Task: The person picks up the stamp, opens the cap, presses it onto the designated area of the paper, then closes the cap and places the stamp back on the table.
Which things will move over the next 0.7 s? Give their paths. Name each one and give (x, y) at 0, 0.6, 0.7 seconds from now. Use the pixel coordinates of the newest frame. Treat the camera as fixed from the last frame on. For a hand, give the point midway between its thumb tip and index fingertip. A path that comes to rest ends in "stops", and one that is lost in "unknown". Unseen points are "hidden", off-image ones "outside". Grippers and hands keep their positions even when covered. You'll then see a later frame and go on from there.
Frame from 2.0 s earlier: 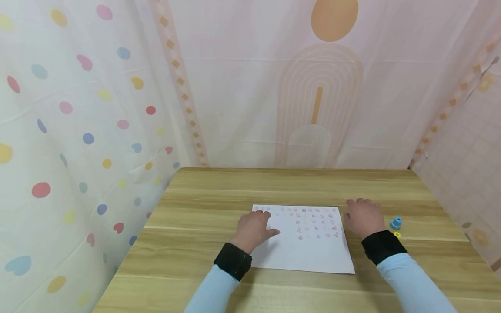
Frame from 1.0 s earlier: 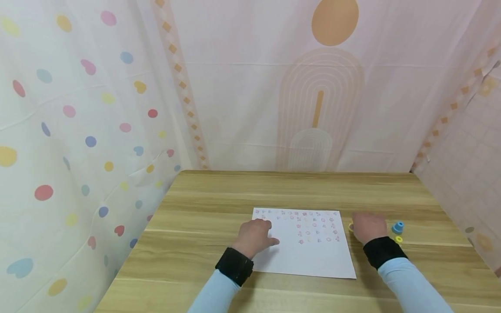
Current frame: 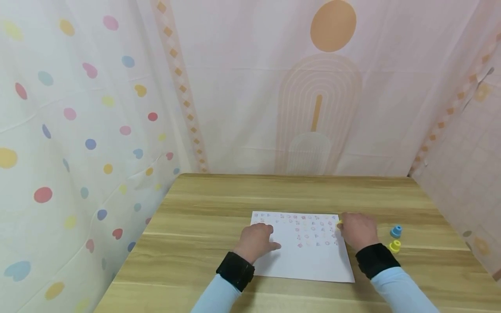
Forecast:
yellow stamp: (341, 225) (328, 229) (325, 230)
yellow stamp cap: (338, 226) (325, 230) (321, 231)
right hand: (328, 223) (315, 230) (312, 231)

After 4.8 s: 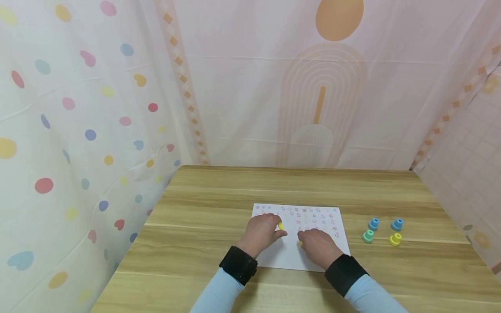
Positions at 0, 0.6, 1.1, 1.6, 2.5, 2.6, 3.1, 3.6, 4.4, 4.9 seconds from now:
yellow stamp: (302, 244) (302, 244) (302, 244) (303, 242) (295, 223) (295, 223) (293, 225) (292, 225) (292, 226) (280, 255)
yellow stamp cap: (280, 226) (281, 227) (280, 228) (280, 228) (285, 225) (286, 224) (287, 226) (286, 226) (286, 229) (277, 257)
left hand: (271, 229) (271, 230) (271, 230) (271, 230) (278, 228) (278, 228) (278, 230) (278, 230) (269, 230) (256, 224)
right hand: (290, 242) (289, 242) (289, 242) (290, 239) (281, 223) (280, 223) (278, 224) (277, 226) (276, 228) (266, 255)

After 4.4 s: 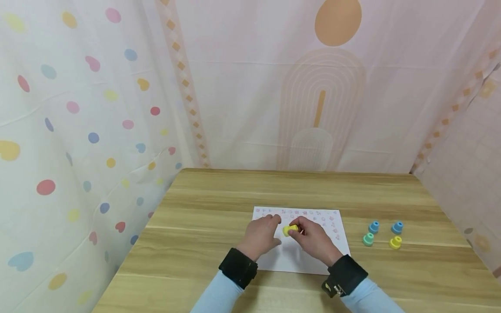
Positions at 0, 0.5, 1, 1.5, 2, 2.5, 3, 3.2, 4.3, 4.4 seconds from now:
yellow stamp: (292, 229) (280, 257) (271, 278) stops
yellow stamp cap: (286, 231) (277, 260) (271, 282) stops
left hand: (269, 232) (257, 226) (253, 226) (254, 226) (254, 230) (253, 234) stops
right hand: (277, 230) (266, 257) (261, 277) (260, 275) (277, 249) (311, 231) (344, 227) (348, 229) (354, 236) (353, 236)

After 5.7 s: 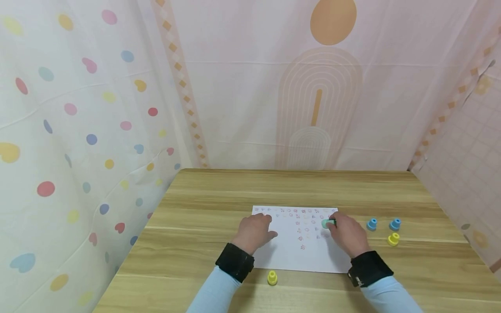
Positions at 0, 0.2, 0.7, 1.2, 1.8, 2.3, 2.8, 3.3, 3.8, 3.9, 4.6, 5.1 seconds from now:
green stamp: (329, 223) (323, 222) (307, 223) (294, 227) (292, 225) (301, 221) (309, 224) (310, 235) (311, 240) stops
green stamp cap: (324, 223) (318, 223) (303, 224) (288, 228) (286, 227) (285, 228) (281, 223) stops
left hand: (261, 228) (263, 227) (270, 225) (277, 229) (277, 232) (277, 233) (273, 229) stops
right hand: (316, 222) (311, 221) (295, 222) (280, 227) (278, 226) (287, 222) (296, 226) (297, 237) stops

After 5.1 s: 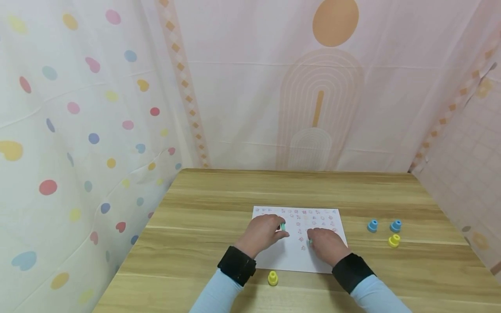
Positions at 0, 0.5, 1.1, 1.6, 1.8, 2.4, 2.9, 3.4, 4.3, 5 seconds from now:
green stamp: (311, 243) (310, 242) (311, 240) (311, 235) (314, 225) (303, 221) (294, 224) (290, 225) (294, 233) (290, 270)
green stamp cap: (283, 227) (282, 226) (282, 226) (282, 226) (282, 226) (283, 226) (285, 226) (284, 227) (289, 236) (288, 273)
left hand: (275, 230) (275, 229) (274, 230) (274, 230) (274, 229) (276, 229) (276, 229) (276, 230) (262, 230) (253, 235)
right hand: (298, 241) (297, 241) (298, 241) (297, 237) (298, 228) (288, 221) (280, 224) (276, 226) (280, 234) (277, 270)

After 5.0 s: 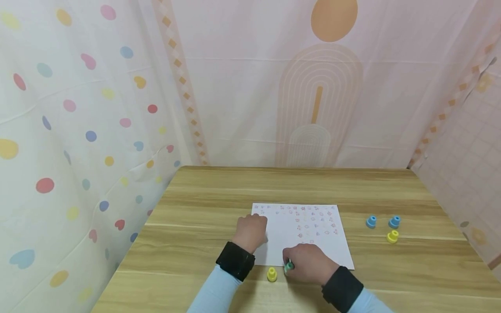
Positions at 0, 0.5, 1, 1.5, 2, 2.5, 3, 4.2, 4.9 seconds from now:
blue stamp: (371, 222) (371, 222) (371, 222) (371, 222) (371, 222) hidden hidden (360, 218) (345, 215)
right hand: (276, 266) (274, 270) (276, 268) (290, 246) (319, 228) (349, 213) (356, 218) (349, 218) (332, 214)

